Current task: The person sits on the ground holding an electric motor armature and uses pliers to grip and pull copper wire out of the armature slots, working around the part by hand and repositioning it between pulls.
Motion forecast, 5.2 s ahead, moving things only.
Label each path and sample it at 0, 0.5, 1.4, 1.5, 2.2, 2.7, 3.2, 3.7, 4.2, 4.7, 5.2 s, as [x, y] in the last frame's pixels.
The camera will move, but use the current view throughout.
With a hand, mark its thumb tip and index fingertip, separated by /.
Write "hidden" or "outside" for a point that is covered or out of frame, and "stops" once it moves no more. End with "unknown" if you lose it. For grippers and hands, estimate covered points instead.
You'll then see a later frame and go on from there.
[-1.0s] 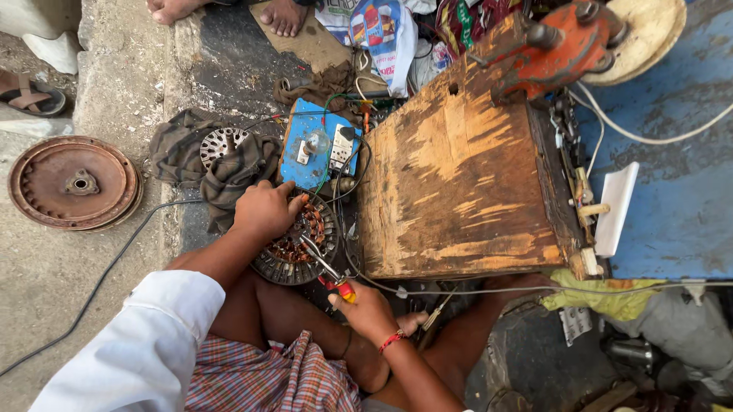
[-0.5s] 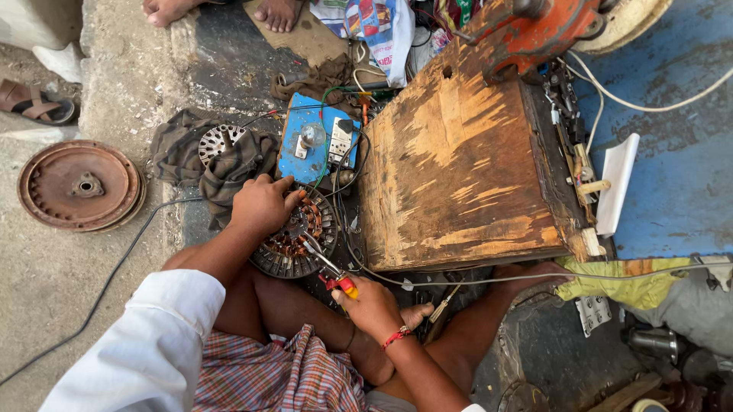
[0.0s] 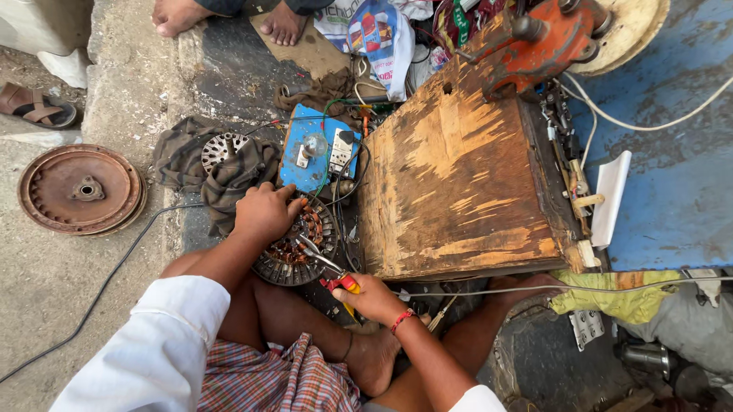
pliers with red and yellow handles: [330, 269] [332, 268] [327, 266] [328, 266] [350, 250] [346, 259] [336, 268] [338, 275] [344, 272] [347, 270] [338, 285]
left hand: [310, 197]/[299, 180] [311, 193]/[298, 182] [310, 195]/[299, 179] [310, 193]/[300, 178] [310, 190]/[302, 184] [310, 188]/[300, 183] [298, 280]/[316, 205] [301, 272]/[318, 216] [309, 274]/[322, 213] [313, 269]/[322, 212] [313, 280]/[319, 201]
right hand: [334, 294]/[337, 287] [331, 290]/[340, 281] [327, 285]/[333, 272] [328, 287]/[338, 281] [369, 263]/[376, 260] [363, 280]/[374, 268] [344, 298]/[359, 286] [353, 298]/[360, 290] [370, 297]/[369, 295] [379, 299]/[380, 306] [347, 320]/[354, 315]

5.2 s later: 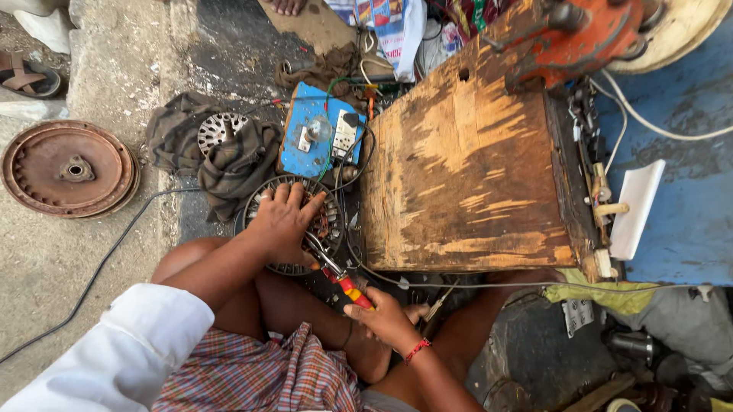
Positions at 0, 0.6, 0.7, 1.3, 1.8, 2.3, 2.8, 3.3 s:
pliers with red and yellow handles: [338, 272] [325, 268] [326, 275] [320, 263] [324, 267] [317, 272] [342, 246] [352, 244]
left hand: [313, 269]/[321, 188] [319, 196]/[307, 194] [318, 198]/[313, 189] [324, 185]/[314, 180] [322, 180]/[304, 174] [321, 177]/[308, 172] [313, 169]/[304, 172] [317, 175]/[308, 179]
right hand: [346, 307]/[353, 302] [331, 296]/[345, 293] [329, 297]/[342, 295] [324, 289]/[338, 288] [331, 291]/[347, 292] [322, 291]/[339, 289] [364, 269]/[381, 263] [395, 254]/[394, 253]

